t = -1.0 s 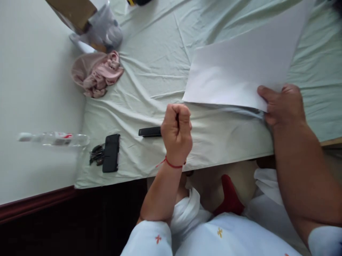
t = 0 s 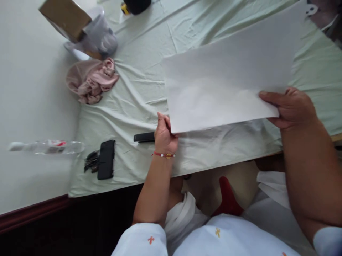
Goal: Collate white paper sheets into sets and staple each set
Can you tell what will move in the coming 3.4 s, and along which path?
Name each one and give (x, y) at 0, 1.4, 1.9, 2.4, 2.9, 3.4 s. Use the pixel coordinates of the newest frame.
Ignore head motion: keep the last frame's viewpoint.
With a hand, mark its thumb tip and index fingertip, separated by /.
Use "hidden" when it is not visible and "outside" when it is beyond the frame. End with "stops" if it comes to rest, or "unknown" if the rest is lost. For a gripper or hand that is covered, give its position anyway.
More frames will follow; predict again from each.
stack of white paper sheets: (230, 82) (231, 86) (224, 89) (228, 87) (237, 75) (234, 77)
left hand: (158, 105)/(169, 123) (174, 108)/(177, 117) (176, 111)/(176, 120) (190, 119)/(181, 127) (184, 117)/(178, 121) (180, 119)/(176, 114)

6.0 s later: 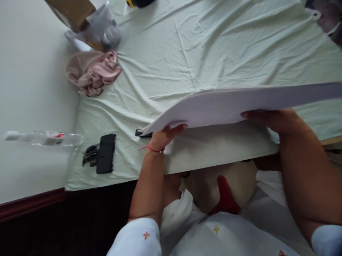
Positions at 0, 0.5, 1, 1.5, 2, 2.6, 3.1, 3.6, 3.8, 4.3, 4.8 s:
stack of white paper sheets: (224, 107) (219, 91) (222, 84) (225, 95) (226, 76) (230, 72) (230, 72) (232, 70) (230, 80) (209, 95) (204, 104)
left hand: (183, 125)/(175, 125) (174, 110)/(173, 108) (176, 112)/(174, 109) (182, 119)/(177, 113) (184, 115)/(182, 126) (188, 118)/(187, 130) (190, 119)/(187, 128) (182, 108)/(183, 122) (180, 108)/(181, 122) (115, 104)/(137, 117) (132, 110)/(140, 116)
right hand: (243, 116)/(251, 106) (242, 109)/(244, 104) (245, 102)/(248, 100) (244, 107)/(252, 99) (253, 96)/(260, 87) (255, 93)/(262, 87) (254, 95)/(262, 88) (254, 96)/(263, 89) (249, 94)/(258, 87) (232, 103)/(236, 99) (222, 109)/(224, 106)

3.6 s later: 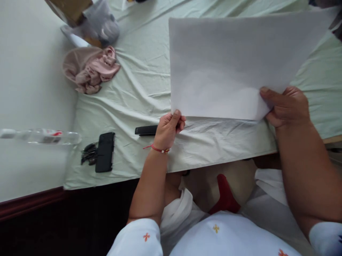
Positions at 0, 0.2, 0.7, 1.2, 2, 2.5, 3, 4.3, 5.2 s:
stack of white paper sheets: (235, 67) (233, 77) (211, 93) (205, 102) (204, 99) (217, 85) (212, 91) (223, 100) (247, 93)
left hand: (183, 106)/(184, 121) (181, 105)/(182, 120) (114, 101)/(137, 114) (132, 108)/(140, 114) (155, 113)/(155, 110) (142, 108)/(147, 110) (168, 106)/(165, 113) (187, 110)/(185, 113) (201, 107)/(196, 116)
right hand: (257, 94)/(266, 87) (252, 92)/(260, 85) (234, 101)/(238, 97) (223, 107)/(226, 104) (221, 105)/(224, 104) (238, 97)/(243, 93) (240, 98)/(245, 94) (257, 94)/(256, 94) (285, 87)/(281, 95)

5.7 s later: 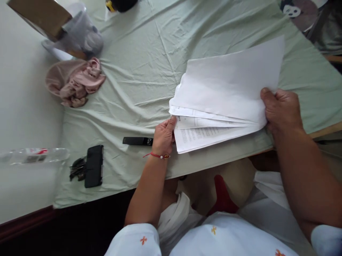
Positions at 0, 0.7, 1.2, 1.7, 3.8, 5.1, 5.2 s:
stack of white paper sheets: (224, 96) (226, 94) (224, 96) (226, 86) (209, 108) (207, 103) (205, 102)
left hand: (178, 115)/(178, 124) (168, 111)/(174, 122) (172, 119)/(168, 122) (163, 115)/(163, 114) (167, 133)/(160, 129) (170, 134)/(162, 126) (170, 132)/(163, 125)
right hand: (258, 88)/(261, 100) (256, 86)/(259, 97) (255, 93)/(255, 94) (252, 108)/(258, 105) (228, 108)/(231, 108) (227, 113)/(234, 101) (226, 115)/(231, 101)

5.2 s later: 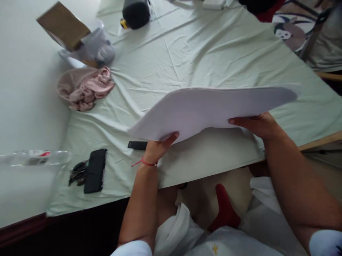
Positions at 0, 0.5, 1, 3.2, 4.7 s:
stack of white paper sheets: (211, 110) (214, 99) (209, 107) (220, 121) (205, 109)
left hand: (176, 137)/(169, 131) (177, 133)/(174, 130) (174, 134)/(167, 127) (178, 137)/(178, 134) (176, 131)/(171, 127)
right hand: (230, 123)/(235, 110) (235, 116)/(239, 106) (229, 123)/(231, 118) unknown

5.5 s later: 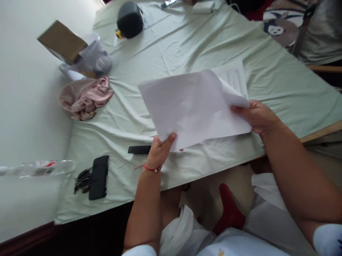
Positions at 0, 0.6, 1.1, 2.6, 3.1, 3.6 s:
stack of white paper sheets: (197, 107) (200, 115) (202, 133) (189, 127) (191, 123) (191, 122)
black stapler: (141, 150) (141, 150) (141, 150) (146, 149) stops
left hand: (176, 133)/(176, 133) (175, 139)/(173, 146) (166, 165)/(165, 172) (137, 140)/(143, 137) (139, 139)/(142, 135) (146, 137)/(150, 131)
right hand: (230, 108)/(232, 108) (226, 109)/(227, 112) (221, 136)/(227, 139) (208, 133)/(212, 133) (207, 131)/(208, 128) (208, 130)/(208, 129)

